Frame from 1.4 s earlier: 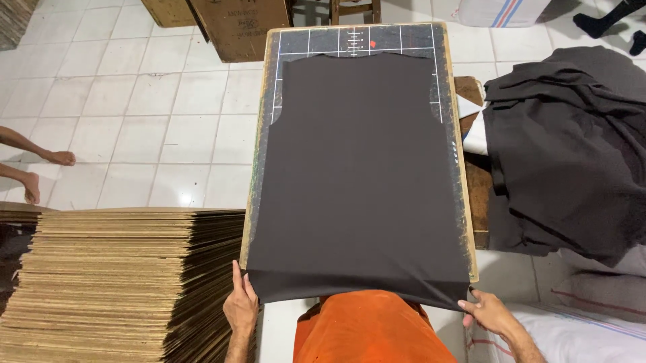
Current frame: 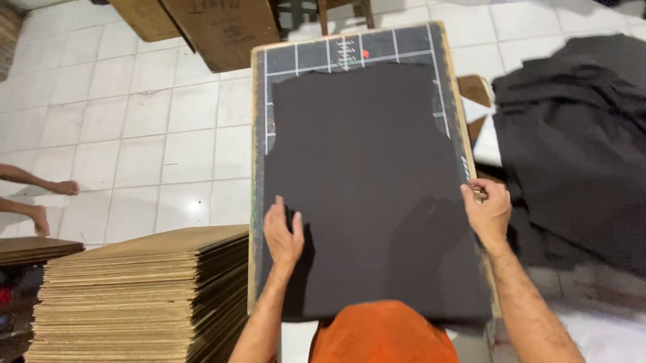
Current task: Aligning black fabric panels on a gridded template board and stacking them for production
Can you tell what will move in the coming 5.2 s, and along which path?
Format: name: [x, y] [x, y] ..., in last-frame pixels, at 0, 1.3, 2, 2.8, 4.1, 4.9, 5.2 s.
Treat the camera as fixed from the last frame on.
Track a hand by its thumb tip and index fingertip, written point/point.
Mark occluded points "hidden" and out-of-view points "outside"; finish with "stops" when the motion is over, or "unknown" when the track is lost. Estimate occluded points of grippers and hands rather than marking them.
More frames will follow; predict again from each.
black fabric shirt panel: [365, 192] [366, 185] [367, 196] [358, 182] [370, 159] stops
left hand: [299, 216]/[284, 200] [274, 86]/[264, 92] [353, 114]/[339, 96] [420, 299]/[425, 262] outside/[356, 353] outside outside
right hand: [462, 189]/[469, 185] [432, 68]/[436, 59] [340, 88]/[338, 68] [422, 242]/[440, 218] [384, 341]/[372, 301] [206, 296]/[202, 286] [176, 243]/[180, 240]

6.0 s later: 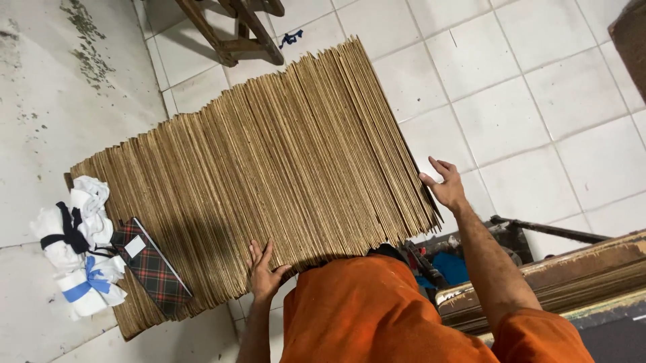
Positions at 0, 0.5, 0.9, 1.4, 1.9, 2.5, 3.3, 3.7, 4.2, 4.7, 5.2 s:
gridded board with yellow tally marks: [399, 131] [413, 128] [463, 131] outside outside outside outside outside outside outside outside
left hand: [292, 264]/[270, 236] [291, 264]/[270, 237] [291, 262]/[262, 237] [338, 297]/[359, 284] [391, 280]/[384, 286] [490, 333]/[472, 315] [482, 348]/[479, 325] [487, 344]/[463, 320] [495, 349]/[470, 324] outside outside
right hand: [420, 174]/[429, 158] [440, 167]/[446, 170] [509, 192]/[522, 190] outside outside outside outside outside outside outside outside

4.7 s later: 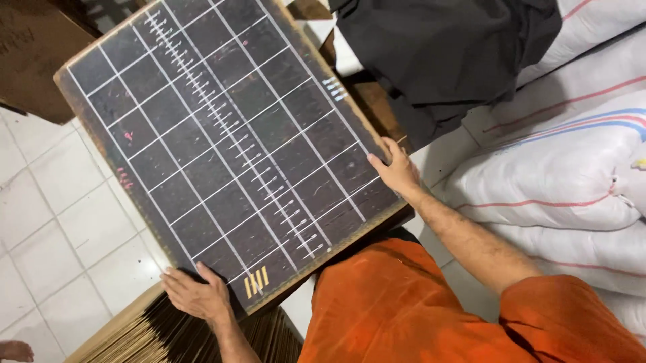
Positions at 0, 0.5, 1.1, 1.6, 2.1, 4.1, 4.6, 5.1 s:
gridded board with yellow tally marks: [232, 146] [249, 147] stops
black fabric shirt panel: [444, 50] [444, 50] [459, 13] [534, 133] outside [146, 95] [171, 69] outside
left hand: [199, 264]/[171, 268] [329, 185]/[300, 179] [339, 181]/[311, 175] [388, 251]/[350, 218] outside outside [126, 202]/[132, 190] outside
right hand: [371, 155]/[382, 139] [476, 122]/[476, 118] [515, 63]/[502, 61] [488, 211]/[486, 197] outside unknown

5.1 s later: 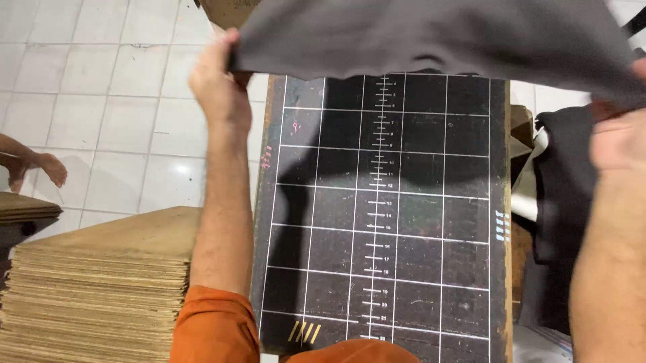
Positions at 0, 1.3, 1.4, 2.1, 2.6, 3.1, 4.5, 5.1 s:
black fabric shirt panel: [424, 40] [384, 157] [383, 159] [379, 177] [382, 188] [378, 198] [377, 215] [377, 215]
left hand: [220, 41]/[235, 46] [264, 258]/[265, 242] [263, 264]/[265, 248] [250, 305]/[254, 285] [247, 316]/[250, 297] [245, 331]/[242, 310] [247, 355]/[229, 340] [249, 355]/[232, 341]
right hand: [619, 69]/[608, 80] [508, 298]/[501, 268] [509, 306]/[501, 274] [503, 344]/[495, 315] [501, 361]/[517, 326] outside/[518, 340] outside outside

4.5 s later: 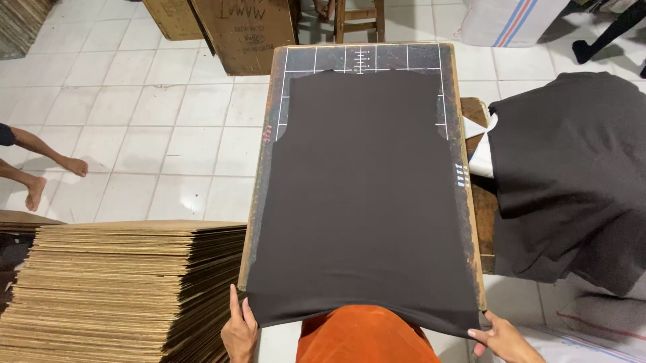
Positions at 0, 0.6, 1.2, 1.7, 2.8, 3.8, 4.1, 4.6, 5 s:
left hand: [247, 304]/[232, 287] [249, 305]/[234, 289] [246, 300]/[232, 292] [206, 277]/[204, 274] [293, 89]/[281, 81] [316, 87]/[299, 72] [376, 167]/[368, 142] [402, 277]/[405, 240] [390, 307]/[400, 276]
right hand: [469, 331]/[479, 317] [467, 332]/[475, 319] [458, 321]/[464, 310] [502, 279]/[509, 274] [439, 88]/[449, 88] [411, 85]/[425, 70] [397, 145]/[421, 128] [417, 244]/[448, 225] [416, 263]/[440, 241]

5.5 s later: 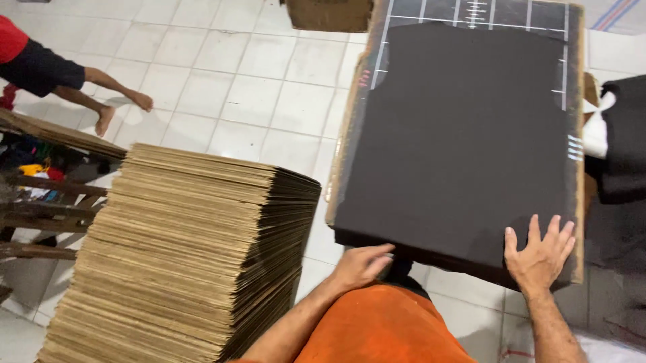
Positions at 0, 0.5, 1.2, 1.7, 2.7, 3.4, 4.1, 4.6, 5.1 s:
gridded board with pale yellow lines: hidden hidden [197, 150] [206, 146] [213, 66] [424, 121] [454, 129] stops
left hand: [383, 261]/[388, 248] [205, 276]/[178, 280] [234, 284]/[182, 291] [234, 291]/[187, 291] [184, 248]/[189, 247] [282, 196]/[285, 205] [329, 182]/[320, 183] [332, 195]/[318, 185] [332, 185]/[321, 183]
right hand: [507, 232]/[534, 216] [358, 201]/[362, 185] [240, 156]/[246, 157] [246, 147]/[239, 139] [278, 108]/[283, 94] [527, 204]/[538, 216] [555, 202]/[564, 200] [541, 219]/[564, 209] [548, 210]/[573, 204]

